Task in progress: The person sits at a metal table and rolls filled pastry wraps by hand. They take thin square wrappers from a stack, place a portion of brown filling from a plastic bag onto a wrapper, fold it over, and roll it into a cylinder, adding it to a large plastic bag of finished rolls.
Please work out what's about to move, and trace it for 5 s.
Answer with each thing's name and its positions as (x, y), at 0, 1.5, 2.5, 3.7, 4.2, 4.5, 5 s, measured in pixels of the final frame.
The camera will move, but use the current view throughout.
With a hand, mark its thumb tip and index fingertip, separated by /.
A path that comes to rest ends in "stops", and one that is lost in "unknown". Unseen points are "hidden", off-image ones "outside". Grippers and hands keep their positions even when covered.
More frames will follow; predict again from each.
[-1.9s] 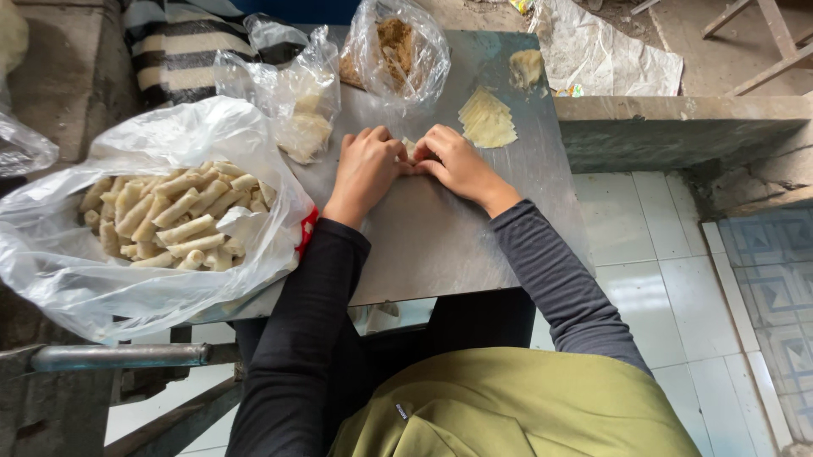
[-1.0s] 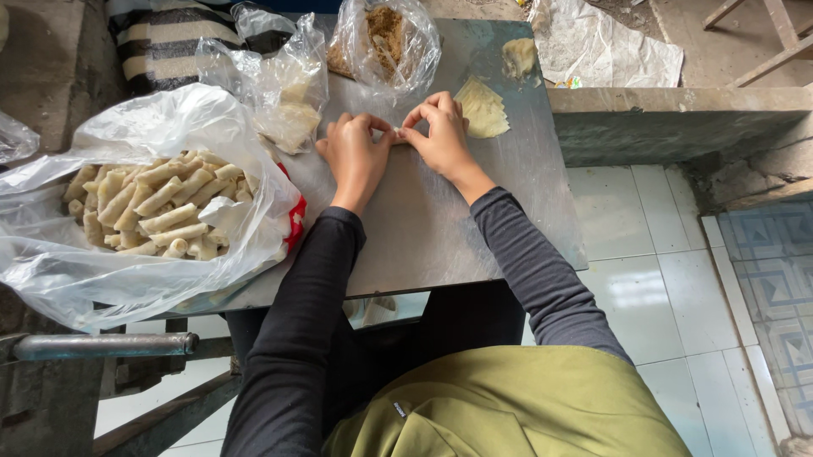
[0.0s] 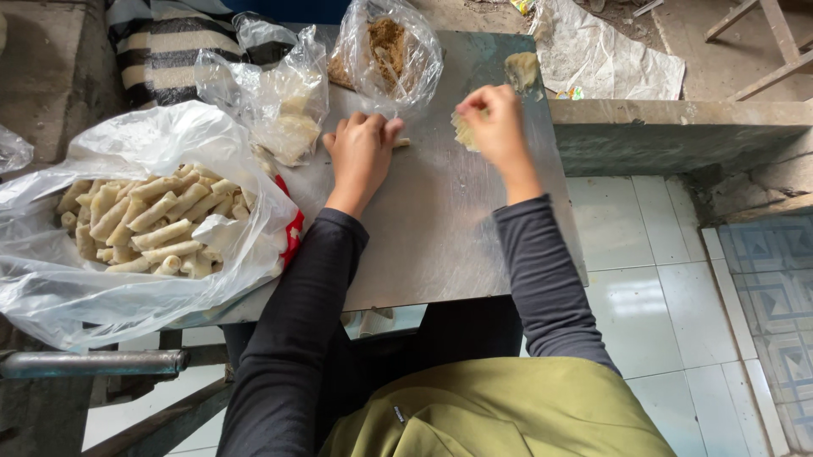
thin pale pastry wrapper: hidden hidden (535, 102) (427, 163) stops
left hand: (398, 131)/(385, 136) (459, 138)/(456, 133) (448, 143)/(449, 137) (369, 155)/(369, 159) (370, 156)/(364, 163) (374, 162)/(366, 167) (376, 152)/(363, 167)
right hand: (453, 111)/(462, 109) (485, 142)/(491, 129) (530, 91)/(534, 94) (414, 99)/(425, 93) (404, 64)/(405, 58) (398, 31)/(398, 28) (411, 33)/(404, 39)

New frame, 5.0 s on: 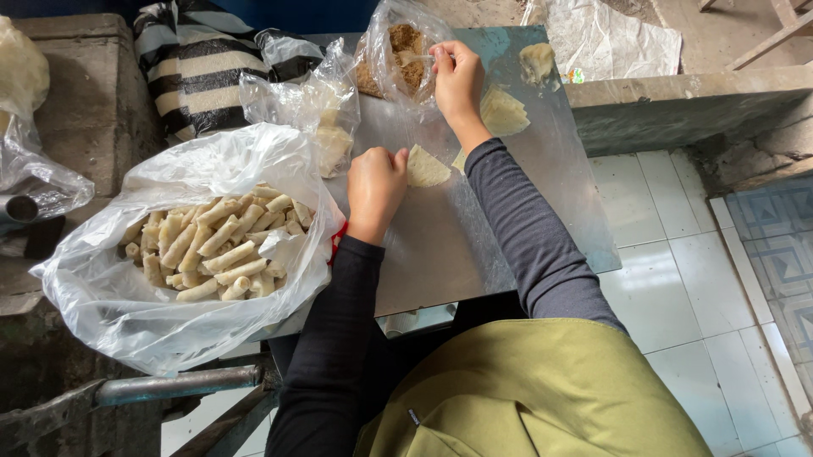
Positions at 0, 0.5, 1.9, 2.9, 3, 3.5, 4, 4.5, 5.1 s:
thin pastry wrapper with brown filling: (426, 169) (426, 169) (427, 167) (428, 168) (428, 168) (422, 168) (422, 162) (420, 160) (415, 156)
small plastic spoon: (420, 57) (446, 72) (438, 69) (416, 72) stops
left hand: (405, 154)/(393, 169) (394, 165)/(393, 165) (400, 158)/(401, 153) (417, 170)/(415, 167) (418, 174)/(415, 168) (415, 186)/(413, 171) (419, 172)/(411, 165) (409, 160)/(409, 160) (413, 157)/(407, 153)
right hand: (435, 34)/(427, 40) (487, 73)/(476, 72) (458, 98)/(448, 80) (445, 168)/(450, 164) (444, 165)/(449, 161) (429, 177)/(428, 162) (429, 168)/(425, 164) (427, 164)/(429, 158) (421, 154)/(427, 149)

